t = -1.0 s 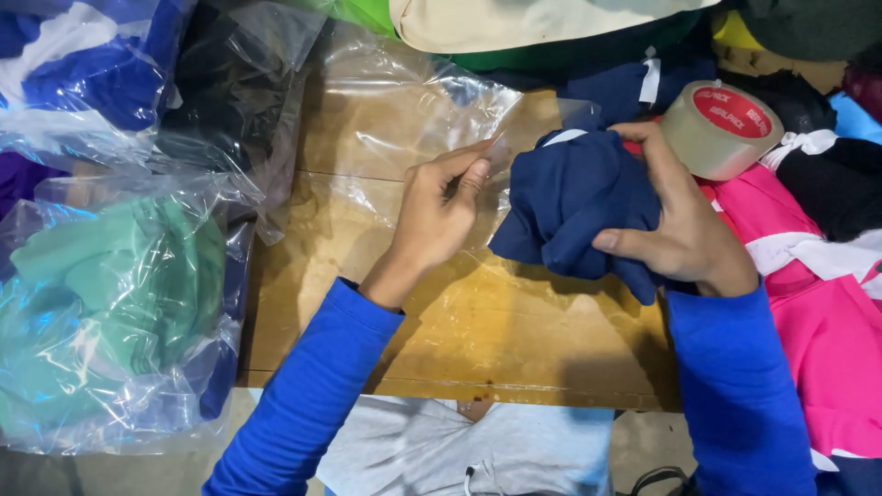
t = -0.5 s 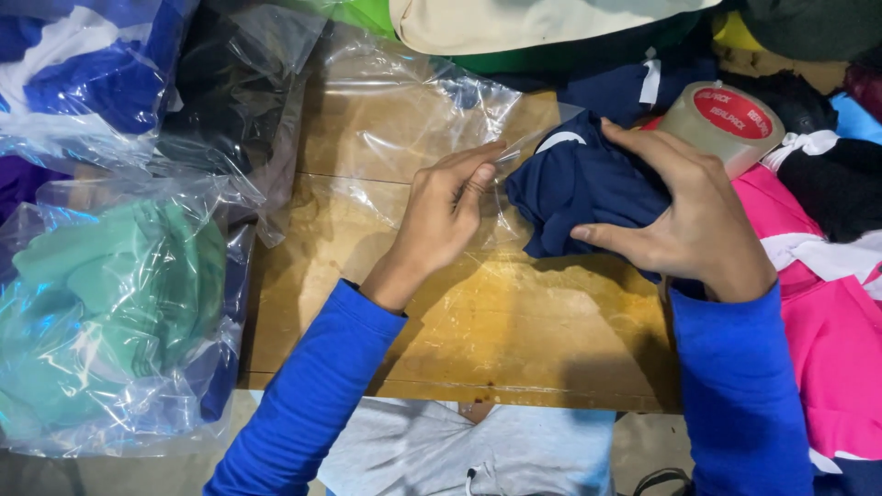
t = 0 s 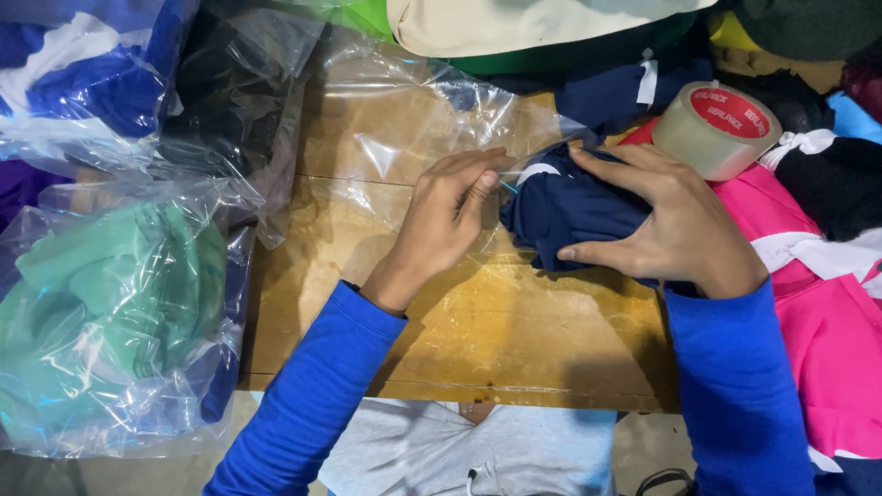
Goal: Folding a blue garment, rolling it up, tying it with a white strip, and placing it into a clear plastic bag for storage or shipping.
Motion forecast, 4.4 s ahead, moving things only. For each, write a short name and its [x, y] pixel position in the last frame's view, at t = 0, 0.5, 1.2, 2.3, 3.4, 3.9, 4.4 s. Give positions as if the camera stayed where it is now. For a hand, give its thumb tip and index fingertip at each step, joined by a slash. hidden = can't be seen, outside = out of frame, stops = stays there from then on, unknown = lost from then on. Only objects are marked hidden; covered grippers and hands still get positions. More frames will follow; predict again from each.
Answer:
rolled navy garment tied with white strip: [576, 207] [577, 195] [572, 193] [558, 195] [513, 191] [489, 181] [483, 180]
left hand: [496, 172]/[513, 160] [516, 199]/[511, 146] [480, 168]/[488, 158] [518, 226]/[490, 223] [535, 249]/[534, 254] [547, 267]/[547, 269] [562, 283]/[557, 287]
right hand: [566, 264]/[571, 148] [562, 264]/[583, 138] [566, 250]/[595, 138] [545, 247]/[580, 137] [540, 209]/[552, 147] [505, 228]/[540, 131] [514, 224]/[536, 133]

